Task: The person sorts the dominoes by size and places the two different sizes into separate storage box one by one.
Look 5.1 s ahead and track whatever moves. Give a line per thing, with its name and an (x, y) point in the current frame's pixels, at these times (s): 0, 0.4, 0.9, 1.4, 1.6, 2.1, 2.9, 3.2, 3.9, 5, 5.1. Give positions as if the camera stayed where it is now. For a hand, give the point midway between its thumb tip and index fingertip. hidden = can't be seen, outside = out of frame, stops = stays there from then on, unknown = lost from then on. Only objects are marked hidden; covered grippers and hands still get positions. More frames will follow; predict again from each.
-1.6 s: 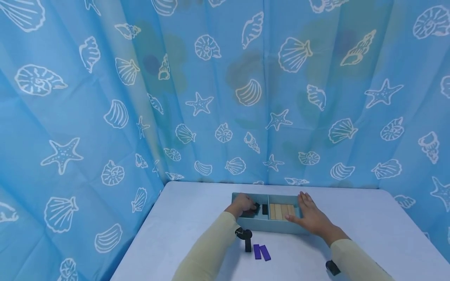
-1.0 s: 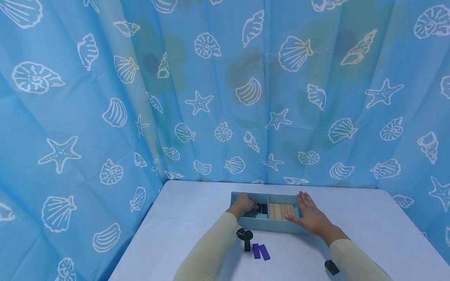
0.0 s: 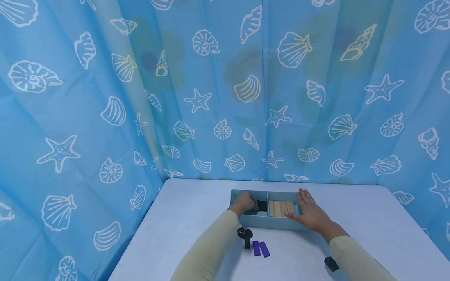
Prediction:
left hand: (258, 204) (258, 204) (258, 202) (261, 199) (262, 200) (259, 206) (249, 228) (249, 233) (250, 236) (253, 231) (253, 229)

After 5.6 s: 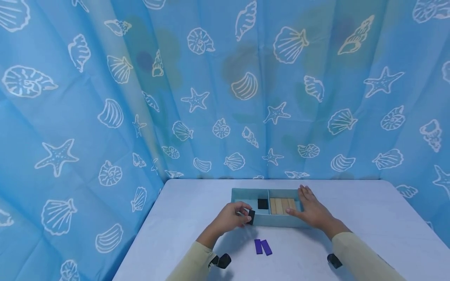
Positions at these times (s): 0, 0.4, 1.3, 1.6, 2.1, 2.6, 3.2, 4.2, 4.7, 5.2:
black domino: (251, 217) (249, 204) (252, 194) (256, 195) (255, 200) (255, 203) stops
left hand: (254, 211) (253, 198) (255, 189) (257, 191) (255, 196) (255, 198) (251, 199) (255, 202) (254, 200) (255, 198)

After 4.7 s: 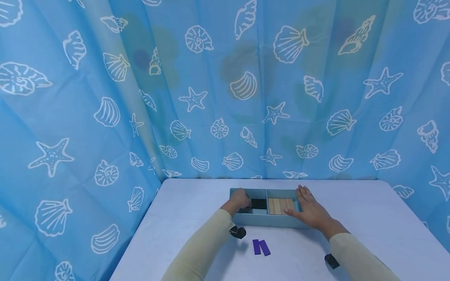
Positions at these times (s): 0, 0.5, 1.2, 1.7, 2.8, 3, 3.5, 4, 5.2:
left hand: (252, 201) (253, 198) (251, 199) (252, 201) (253, 223) (255, 228) (258, 234) (259, 241) (260, 237)

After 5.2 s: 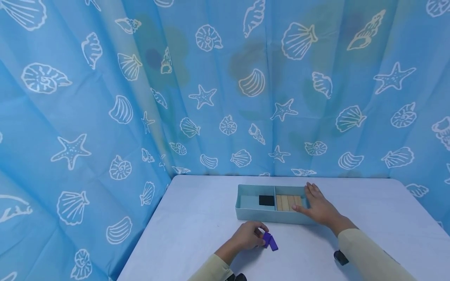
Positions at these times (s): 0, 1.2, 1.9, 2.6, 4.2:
purple domino: (266, 239) (258, 222) (254, 205) (255, 194) (257, 199)
left hand: (269, 233) (261, 217) (257, 199) (257, 189) (255, 191)

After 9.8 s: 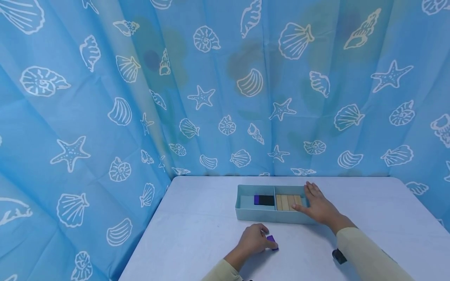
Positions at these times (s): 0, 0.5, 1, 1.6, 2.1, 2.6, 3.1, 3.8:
purple domino: (272, 242) (273, 242) (273, 241) (260, 225) (254, 212) (250, 202) (252, 195) (253, 194)
left hand: (275, 236) (277, 239) (278, 238) (265, 223) (258, 210) (253, 200) (256, 192) (256, 192)

